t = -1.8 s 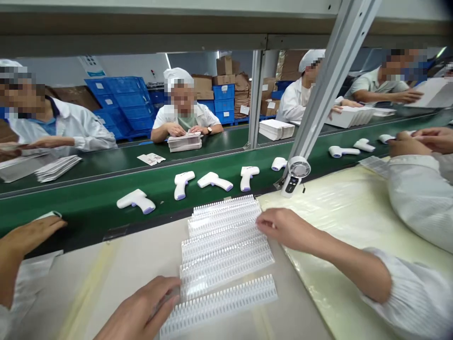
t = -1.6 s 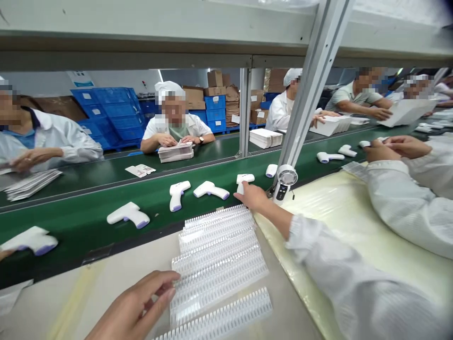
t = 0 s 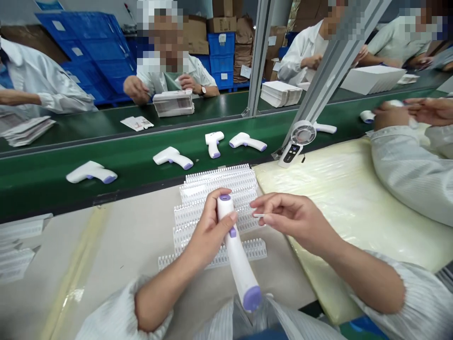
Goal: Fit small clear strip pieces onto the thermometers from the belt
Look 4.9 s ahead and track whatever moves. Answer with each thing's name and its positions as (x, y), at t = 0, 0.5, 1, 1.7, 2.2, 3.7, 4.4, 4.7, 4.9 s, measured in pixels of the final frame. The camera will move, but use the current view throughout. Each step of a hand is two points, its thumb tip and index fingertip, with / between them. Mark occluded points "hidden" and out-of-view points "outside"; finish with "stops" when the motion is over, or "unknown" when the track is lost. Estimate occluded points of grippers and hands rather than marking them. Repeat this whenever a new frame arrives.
white and purple thermometer: (237, 250) (246, 256) (249, 254) (177, 147) (179, 157) (264, 138) stops
white and purple thermometer: (214, 143) (214, 143) (214, 143) (245, 132) (231, 127) (225, 265) (272, 284) (273, 284) (273, 280)
small clear strip piece: (258, 215) (234, 211) (235, 211) hidden hidden hidden hidden hidden hidden
small clear strip piece: hidden hidden hidden hidden hidden (264, 242) (254, 231) stops
left hand: (237, 210)/(228, 194) (235, 215)/(230, 198) (234, 208)/(231, 199) (174, 127)/(169, 125) (173, 139)/(168, 137) (232, 218)/(226, 205) (255, 236)/(251, 214) (251, 229)/(251, 213) (249, 228)/(251, 218)
right hand: (259, 222)/(264, 224) (233, 211)/(238, 216) (234, 211)/(237, 214) (239, 143)/(242, 136) (251, 136)/(241, 134) (269, 245)/(268, 251) (253, 230)/(257, 235) stops

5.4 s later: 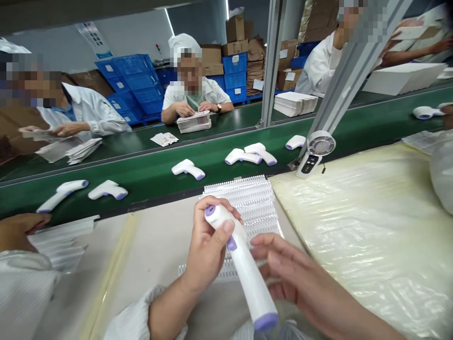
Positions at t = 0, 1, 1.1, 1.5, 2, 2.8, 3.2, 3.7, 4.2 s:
white and purple thermometer: (240, 262) (167, 177) (277, 144) stops
white and purple thermometer: (62, 195) (62, 195) (62, 195) (62, 195) (62, 195) (128, 175) (139, 171) (290, 245) (320, 262)
small clear strip piece: hidden hidden hidden hidden hidden (282, 227) (278, 208) (277, 231) (279, 229)
left hand: (236, 226)/(222, 211) (172, 172)/(168, 173) unknown
right hand: (265, 249)/(252, 245) (266, 237)/(259, 231) (273, 236)/(268, 232) (289, 254)/(289, 263) (285, 251)/(288, 263) (280, 232)/(283, 237) (280, 204)/(283, 220) (281, 228)/(285, 243) (277, 225)/(283, 239)

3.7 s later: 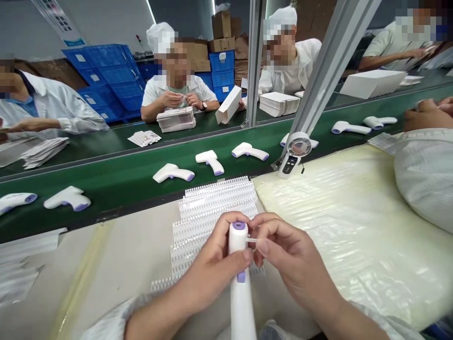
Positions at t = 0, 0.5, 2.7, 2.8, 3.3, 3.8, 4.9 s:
white and purple thermometer: (240, 279) (266, 292) (250, 142) stops
white and purple thermometer: (14, 201) (14, 201) (14, 201) (14, 201) (91, 178) (171, 270) (249, 284)
small clear strip piece: hidden hidden hidden hidden hidden (255, 258) (241, 234)
left hand: (256, 250)/(249, 228) (262, 248)/(254, 220) (147, 173)/(142, 170) (119, 177)/(110, 168) (122, 163)/(118, 159) (198, 214)/(195, 180) (246, 243)/(236, 218)

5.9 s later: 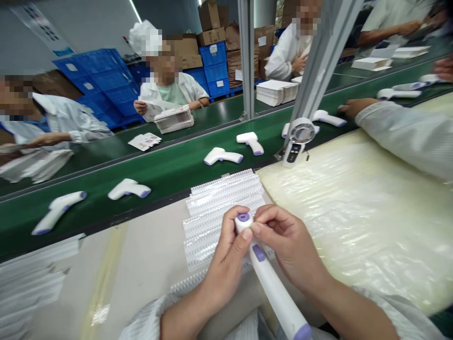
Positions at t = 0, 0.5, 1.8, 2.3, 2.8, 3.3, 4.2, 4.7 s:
white and purple thermometer: (269, 276) (207, 214) hidden (268, 131) stops
white and purple thermometer: (58, 212) (58, 212) (58, 212) (58, 212) (107, 186) (200, 263) (276, 273) (282, 271)
small clear strip piece: hidden hidden hidden hidden hidden (265, 245) (260, 223) (262, 223)
left hand: (247, 226)/(247, 215) (222, 191)/(200, 170) unknown
right hand: (250, 225)/(259, 226) (246, 232)/(233, 231) unknown

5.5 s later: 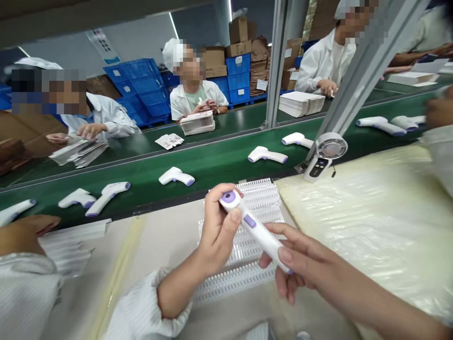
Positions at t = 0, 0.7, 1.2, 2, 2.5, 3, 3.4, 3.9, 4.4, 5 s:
white and purple thermometer: (255, 230) (233, 162) (293, 145) stops
white and purple thermometer: (108, 197) (123, 192) (176, 173) (303, 295) (309, 293) (312, 291) (248, 228) (209, 163) (248, 160) (248, 160)
left hand: (236, 207)/(235, 188) (144, 174)/(145, 175) (184, 163)/(180, 143) (288, 243)/(273, 217) (277, 232)/(272, 215) (275, 237)/(274, 224) (219, 196)/(225, 188) (162, 185)/(161, 180) (234, 252)/(242, 245) (263, 263)/(265, 266)
right hand: (275, 245)/(255, 234) (242, 175)/(240, 168) (278, 253)/(273, 258) (280, 237)/(284, 242) (280, 235)/(284, 243) (283, 232)/(294, 231) (264, 265)/(251, 231) (224, 174)/(216, 166) (274, 209)/(270, 214) (279, 252)/(280, 259)

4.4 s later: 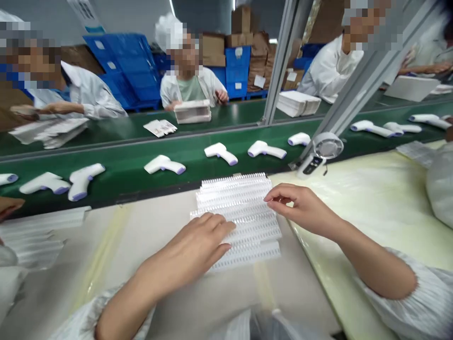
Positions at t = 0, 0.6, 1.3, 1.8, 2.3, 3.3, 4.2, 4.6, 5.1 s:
white and purple thermometer: (85, 179) (85, 179) (85, 179) (85, 179) (190, 167) (314, 246) (278, 198) (229, 152) (245, 154)
small clear strip piece: hidden hidden hidden (266, 228) (286, 201) (283, 215) hidden hidden hidden
left hand: (227, 243)/(235, 237) (255, 254)/(255, 257) (246, 262)/(249, 260) (181, 166)/(178, 157) (195, 158)/(191, 144) (278, 216)/(271, 203) (244, 190)/(239, 179) (156, 166)/(151, 156) unknown
right hand: (269, 202)/(265, 207) (270, 244)/(270, 251) (270, 249)/(272, 262) (269, 233)/(266, 239) (287, 204)/(289, 205) (282, 214)/(287, 221) (272, 217)/(256, 218) (236, 160)/(234, 159) (271, 243)/(266, 248)

